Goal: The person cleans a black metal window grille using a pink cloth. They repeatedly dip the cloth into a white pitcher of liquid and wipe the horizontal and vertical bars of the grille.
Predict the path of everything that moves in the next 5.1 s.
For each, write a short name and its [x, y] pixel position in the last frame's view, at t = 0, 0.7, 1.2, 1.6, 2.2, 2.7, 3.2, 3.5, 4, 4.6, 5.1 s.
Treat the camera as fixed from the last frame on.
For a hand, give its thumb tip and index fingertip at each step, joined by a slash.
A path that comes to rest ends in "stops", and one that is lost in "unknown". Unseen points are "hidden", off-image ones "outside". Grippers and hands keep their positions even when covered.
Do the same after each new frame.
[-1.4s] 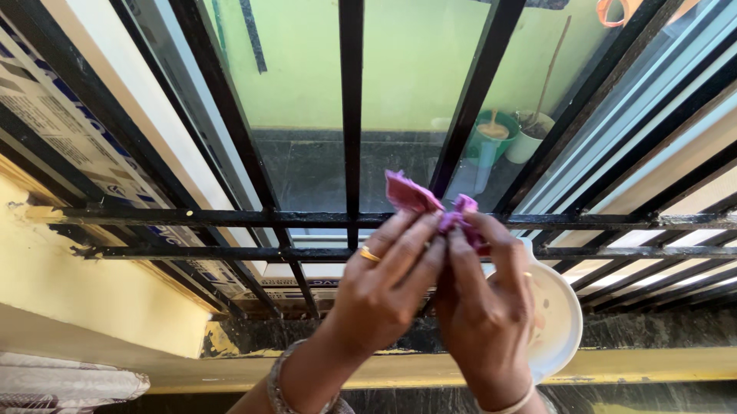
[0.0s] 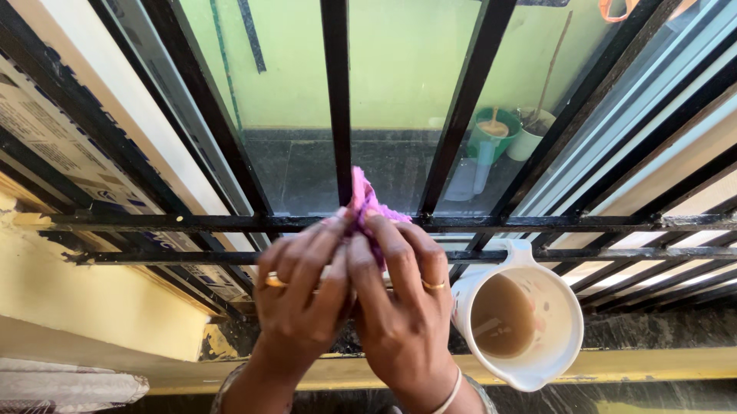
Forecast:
pink cloth: [371, 209] [344, 239] [337, 275] [349, 283] [361, 288] [323, 292] [275, 267] [283, 254] [51, 240] [193, 226] [170, 205]
left hand: [363, 257]/[352, 244] [346, 277]/[334, 270] [342, 316]/[337, 308] [342, 320]/[338, 306] [357, 321]/[353, 307] [331, 324]/[325, 308] [306, 296]/[292, 281] [288, 288]/[281, 269] [111, 267]/[74, 263] [205, 255]/[193, 237] [173, 223]/[153, 204]
right hand: [364, 266]/[363, 232] [345, 283]/[340, 251] [344, 306]/[342, 288] [339, 311]/[340, 296] [360, 308]/[365, 305] [334, 324]/[333, 307] [293, 307]/[293, 298] [298, 296]/[291, 274] [108, 299]/[71, 275] [201, 279]/[191, 253] [173, 271]/[157, 221]

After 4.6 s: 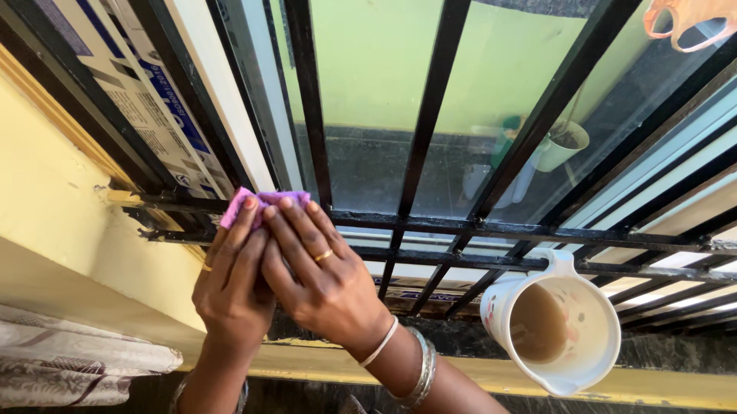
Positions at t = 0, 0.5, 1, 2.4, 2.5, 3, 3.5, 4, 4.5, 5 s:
pink cloth: [263, 207] [245, 188] [274, 239] [338, 262] [339, 267] [345, 290] [352, 286] [368, 235] [339, 210] [324, 242]
left hand: [269, 234]/[261, 217] [246, 203]/[232, 185] [271, 270]/[269, 252] [340, 292]/[333, 281] [344, 290]/[338, 278] [346, 313]/[342, 297] [351, 300]/[347, 290] [320, 233]/[310, 230] [341, 254]/[313, 223] [348, 256]/[309, 254]
right hand: [269, 254]/[262, 230] [243, 246]/[234, 201] [288, 291]/[277, 267] [350, 298]/[345, 282] [352, 295]/[342, 279] [349, 316]/[341, 301] [350, 324]/[356, 295] [366, 268]/[361, 247] [343, 264]/[340, 226] [345, 289]/[339, 276]

